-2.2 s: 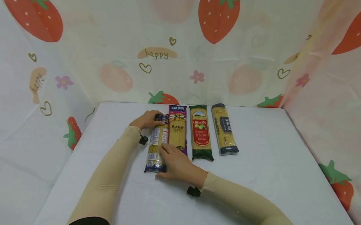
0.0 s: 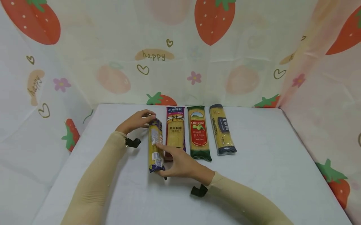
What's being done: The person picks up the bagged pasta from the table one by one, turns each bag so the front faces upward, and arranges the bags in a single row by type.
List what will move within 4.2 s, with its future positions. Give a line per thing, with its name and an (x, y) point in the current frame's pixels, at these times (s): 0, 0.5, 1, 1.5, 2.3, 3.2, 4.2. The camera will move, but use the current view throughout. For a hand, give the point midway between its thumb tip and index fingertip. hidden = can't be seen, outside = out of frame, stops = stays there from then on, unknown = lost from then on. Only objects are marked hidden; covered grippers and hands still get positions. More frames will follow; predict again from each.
yellow spaghetti bag with blue patterned ends: (156, 144) (164, 139) (170, 138) (170, 137) (175, 133) (165, 133) (155, 134)
right hand: (156, 154) (166, 148) (173, 143) (178, 141) (184, 139) (171, 143) (158, 144)

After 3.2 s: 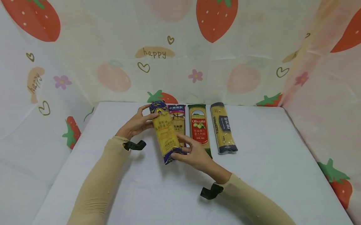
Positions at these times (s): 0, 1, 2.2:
yellow spaghetti bag with blue patterned ends: (165, 132) (155, 133) (150, 132)
right hand: (172, 142) (159, 143) (151, 143)

